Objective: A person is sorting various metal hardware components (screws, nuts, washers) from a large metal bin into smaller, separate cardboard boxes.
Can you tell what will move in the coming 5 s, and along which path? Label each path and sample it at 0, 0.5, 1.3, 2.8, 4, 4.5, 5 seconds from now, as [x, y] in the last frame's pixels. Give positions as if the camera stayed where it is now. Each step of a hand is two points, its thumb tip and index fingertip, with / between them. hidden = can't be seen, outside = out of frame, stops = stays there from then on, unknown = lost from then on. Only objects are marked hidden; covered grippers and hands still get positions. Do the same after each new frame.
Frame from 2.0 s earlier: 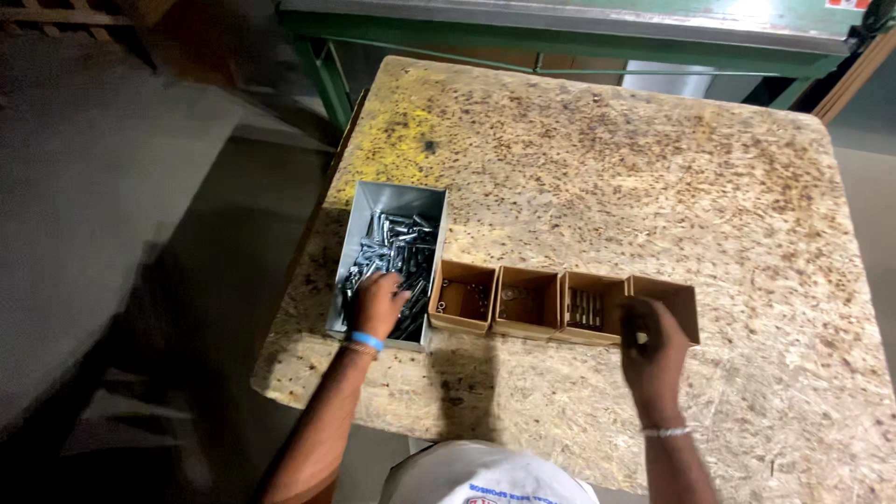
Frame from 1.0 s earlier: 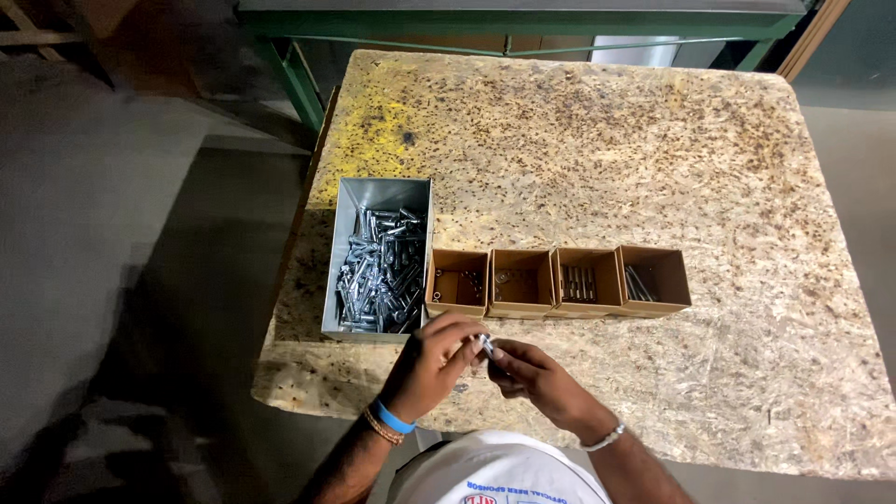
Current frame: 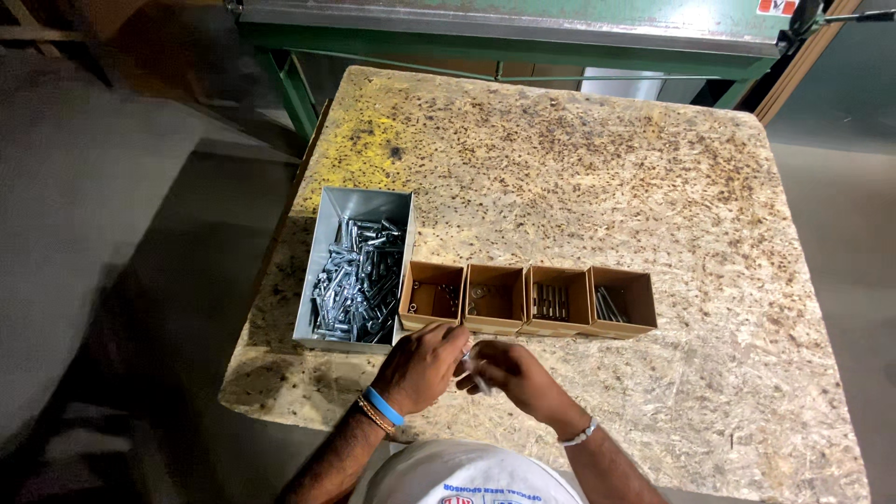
steel anchor bolt: [475, 372] [476, 351] [472, 339] [620, 330] hidden hidden hidden
left hand: [460, 347]/[455, 351] [469, 335]/[463, 341] [466, 325]/[462, 332] [562, 290]/[550, 294] [369, 282]/[360, 275] [362, 274]/[359, 280] [429, 357]/[428, 359]
right hand: [473, 366]/[463, 361] [478, 364]/[472, 338] [479, 352]/[467, 346] [616, 347]/[615, 337] [568, 307]/[570, 274] [478, 335]/[477, 327] [453, 341]/[438, 333]

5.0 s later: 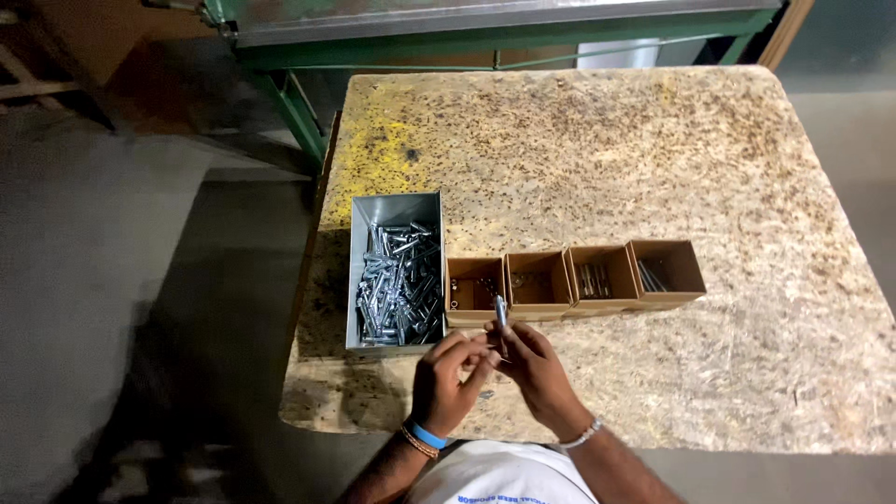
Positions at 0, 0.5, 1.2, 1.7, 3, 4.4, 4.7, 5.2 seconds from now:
steel anchor bolt: [501, 319] [529, 361] [529, 349] [536, 356] [540, 321] [662, 258] hidden hidden
left hand: [491, 351]/[488, 353] [512, 349]/[505, 355] [517, 339]/[522, 344] [515, 324]/[517, 335] [505, 292]/[501, 323] [608, 269]/[596, 276] [593, 269]/[581, 279] [409, 267]/[400, 255]
right hand: [506, 333]/[489, 327] [529, 367]/[528, 367] [522, 360]/[522, 354] [523, 347]/[519, 338] [541, 331]/[543, 310] [656, 267]/[657, 266] [644, 262]/[638, 264] [635, 278]/[637, 260]

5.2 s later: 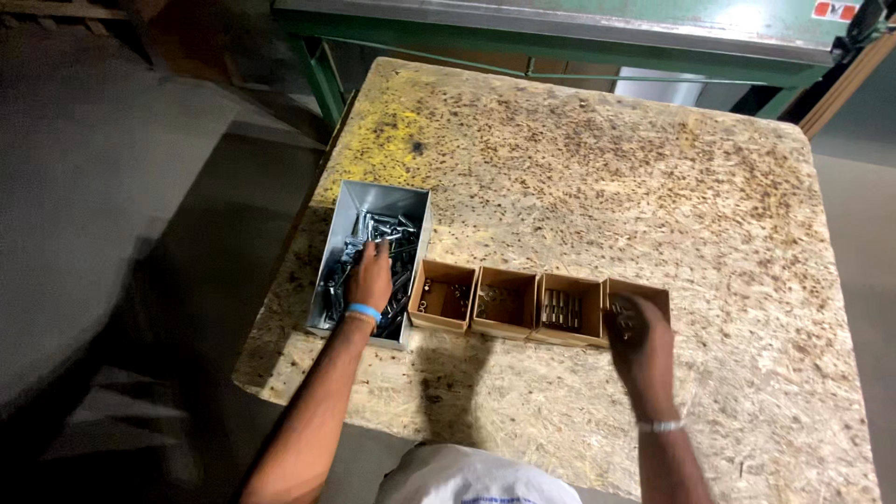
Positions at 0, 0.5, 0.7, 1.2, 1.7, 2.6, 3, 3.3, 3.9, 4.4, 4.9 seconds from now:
steel anchor bolt: hidden [409, 270] [483, 322] [491, 360] [504, 369] [511, 363] [516, 373] [507, 358] [522, 314] [547, 357] [638, 310]
left hand: [389, 260]/[383, 246] [410, 295]/[414, 302] [470, 354]/[469, 366] [481, 363]/[481, 356] [496, 351]/[482, 361] [508, 353]/[491, 362] [506, 344]/[489, 357] [501, 337]/[484, 348] [446, 308]/[443, 301] [545, 339]/[542, 353] [577, 304]/[574, 309]
right hand: [602, 317]/[608, 300] [504, 339]/[493, 323] [480, 334]/[463, 323] [499, 362]/[491, 378] [504, 363]/[491, 362] [506, 376]/[503, 357] [510, 365]/[498, 358] [508, 362]/[500, 353] [506, 317]/[517, 314] [536, 369]/[542, 347] [636, 322]/[633, 317]

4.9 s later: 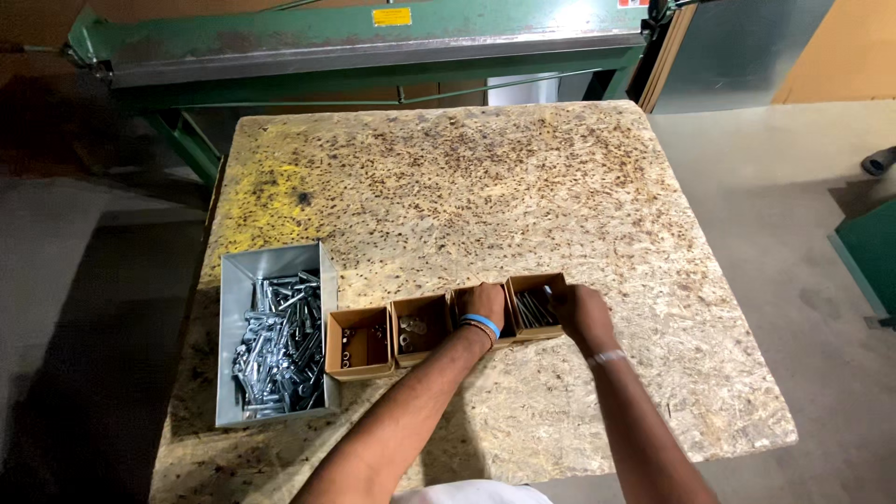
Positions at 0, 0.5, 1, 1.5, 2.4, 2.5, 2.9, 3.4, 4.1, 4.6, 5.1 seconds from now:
steel anchor bolt: hidden hidden hidden hidden [401, 388] [400, 388] [415, 398] [414, 382] [413, 374] [419, 371] [438, 319]
small hex nut: hidden hidden hidden hidden hidden hidden hidden hidden [398, 361] [394, 350] [345, 335]
left hand: [499, 302]/[498, 307] [355, 305]/[355, 320] [314, 320]/[305, 315] [298, 298]/[309, 290] [393, 380]/[381, 384] [391, 376]/[381, 383] [396, 376]/[387, 382] [400, 367]/[389, 374] [400, 357]/[389, 371] [390, 347]/[394, 359] [352, 339]/[346, 319]
right hand: [549, 305]/[547, 300] [522, 299]/[525, 298] [479, 349]/[472, 326] [436, 385]/[420, 367] [397, 404]/[411, 393] [399, 400]/[406, 378] [413, 397]/[403, 379] [422, 385]/[417, 363] [417, 379]/[419, 361] [412, 382]/[417, 376] [425, 329]/[431, 320]

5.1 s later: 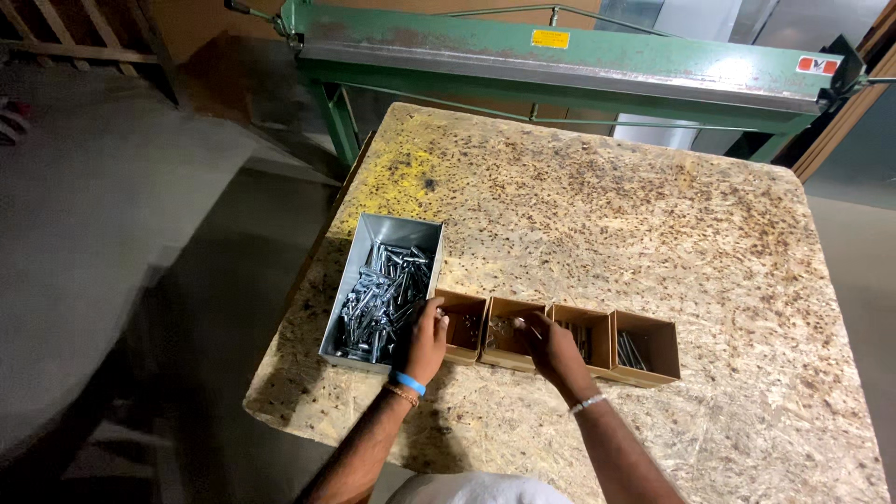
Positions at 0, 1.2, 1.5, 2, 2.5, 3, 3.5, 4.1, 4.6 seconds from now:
steel anchor bolt: [528, 328] [621, 374] [655, 361] [628, 335] hidden hidden hidden hidden hidden
steel anchor bolt: hidden hidden hidden hidden hidden hidden [458, 357] [471, 403] [489, 395]
left hand: [444, 319]/[444, 300] [591, 341]/[568, 346] [578, 329]/[577, 332] [553, 303]/[548, 313] [395, 304]/[388, 305] [405, 284]/[409, 287] [457, 349]/[452, 354] [462, 396]/[459, 391] [483, 379]/[468, 384]
right hand: [514, 333]/[520, 326] [617, 396]/[611, 382] [654, 376]/[660, 363] [638, 342]/[628, 340] [605, 349]/[600, 335] [535, 383]/[527, 367] [492, 381]/[475, 367] [476, 405]/[463, 404] [481, 407]/[486, 400]

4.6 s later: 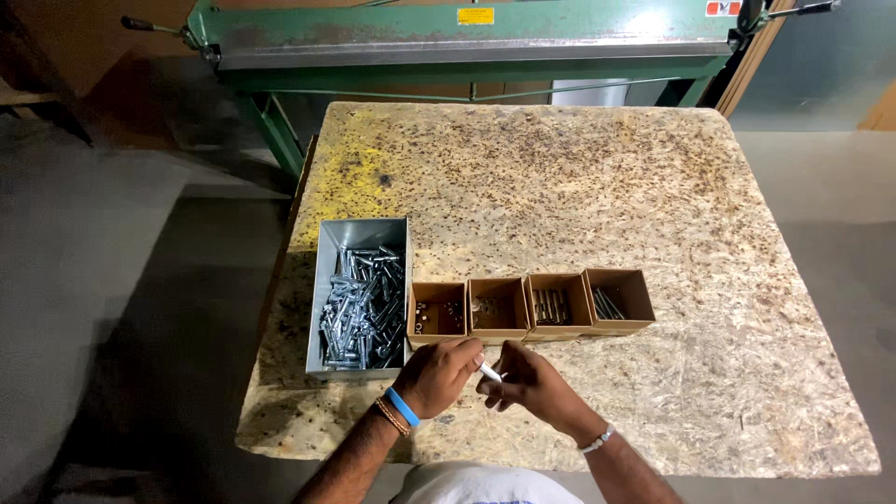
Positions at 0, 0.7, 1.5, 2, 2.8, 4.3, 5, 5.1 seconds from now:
steel anchor bolt: [490, 372] [498, 352] [507, 325] [502, 337] [542, 340] [619, 274] hidden hidden
left hand: [482, 358]/[468, 366] [489, 332]/[474, 345] [461, 300]/[446, 311] [483, 342]/[479, 350] [524, 348]/[525, 348] [380, 308]/[377, 309] [380, 299]/[380, 303] [380, 296]/[378, 305]
right hand: [485, 385]/[488, 378] [492, 365]/[494, 352] [506, 335]/[501, 326] [512, 351]/[502, 338] [525, 359]/[523, 345] [619, 283]/[623, 274] [539, 331]/[533, 308] [526, 336]/[520, 315]

